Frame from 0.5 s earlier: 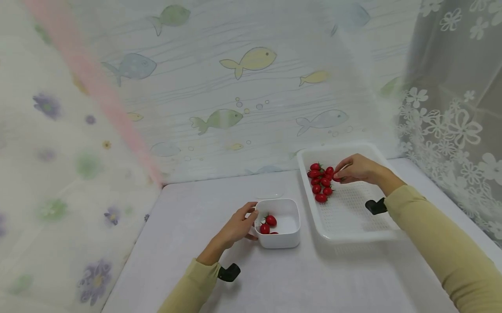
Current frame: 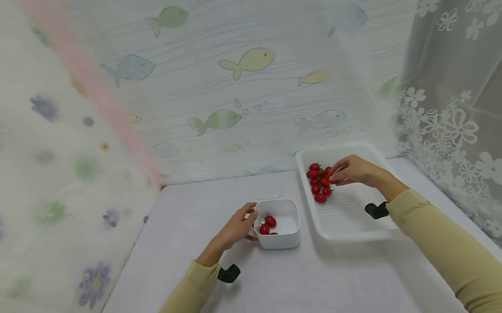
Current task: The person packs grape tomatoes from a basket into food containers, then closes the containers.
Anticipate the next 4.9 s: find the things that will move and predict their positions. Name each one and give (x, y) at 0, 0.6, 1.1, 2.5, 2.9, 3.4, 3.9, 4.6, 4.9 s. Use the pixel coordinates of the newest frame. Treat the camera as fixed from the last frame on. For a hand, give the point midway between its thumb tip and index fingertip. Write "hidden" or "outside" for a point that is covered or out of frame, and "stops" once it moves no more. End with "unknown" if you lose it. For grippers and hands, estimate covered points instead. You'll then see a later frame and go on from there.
red grape tomato: (333, 180) (321, 180) (310, 181) (275, 215) (273, 220) (271, 223) (273, 225) (276, 227) (278, 229)
right hand: (327, 176) (318, 179) (308, 182) (272, 214) (270, 219) (269, 222) (268, 229) (269, 226) (273, 216)

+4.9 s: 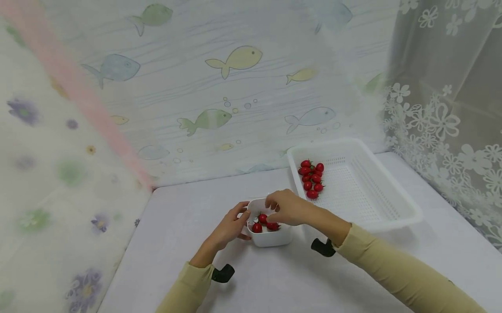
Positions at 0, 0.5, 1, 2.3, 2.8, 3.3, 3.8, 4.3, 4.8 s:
right hand: (265, 214) (290, 194) (315, 175) (328, 177) (322, 184) (316, 186) (315, 188) (313, 180) (314, 174)

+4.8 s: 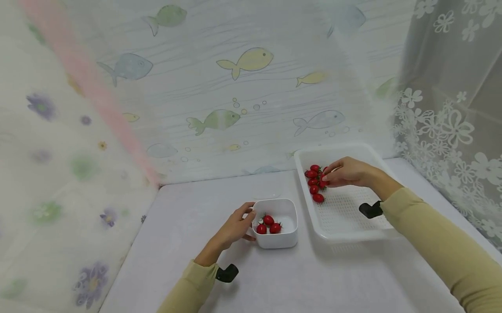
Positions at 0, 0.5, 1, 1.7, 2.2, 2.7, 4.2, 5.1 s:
red grape tomato: (323, 183) (322, 182) (317, 184) (296, 197) (282, 207) (272, 214) hidden (271, 229)
right hand: (322, 177) (319, 179) (313, 182) (294, 195) (279, 205) (268, 212) (264, 222) (292, 207)

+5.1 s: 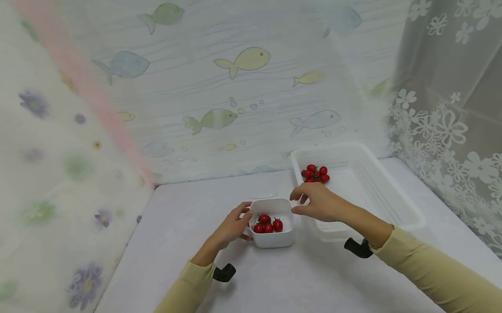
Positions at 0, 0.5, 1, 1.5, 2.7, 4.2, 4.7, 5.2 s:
red grape tomato: (315, 197) (315, 197) (315, 197) (315, 197) (313, 197) (315, 188) (320, 184) (321, 176)
right hand: (289, 206) (316, 185) (329, 175) (330, 181) (313, 196) (312, 189) (317, 183) (318, 177)

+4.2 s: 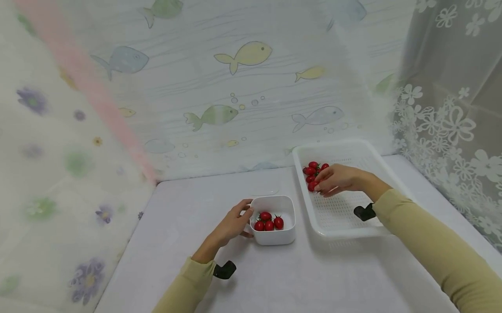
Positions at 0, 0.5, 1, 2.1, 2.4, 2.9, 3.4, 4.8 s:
red grape tomato: (317, 186) (322, 182) (323, 174) (288, 189) (275, 198) (265, 206) (263, 210) (265, 216)
right hand: (313, 186) (318, 181) (320, 175) (286, 192) (272, 201) (262, 208) (260, 213) (269, 204)

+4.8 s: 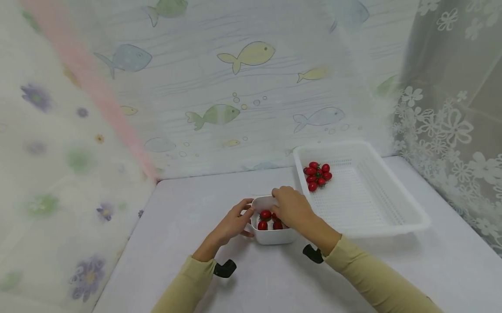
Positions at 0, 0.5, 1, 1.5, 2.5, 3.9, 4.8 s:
right hand: (270, 203) (285, 198) (310, 187) (329, 177) (341, 165) (326, 174) (323, 178)

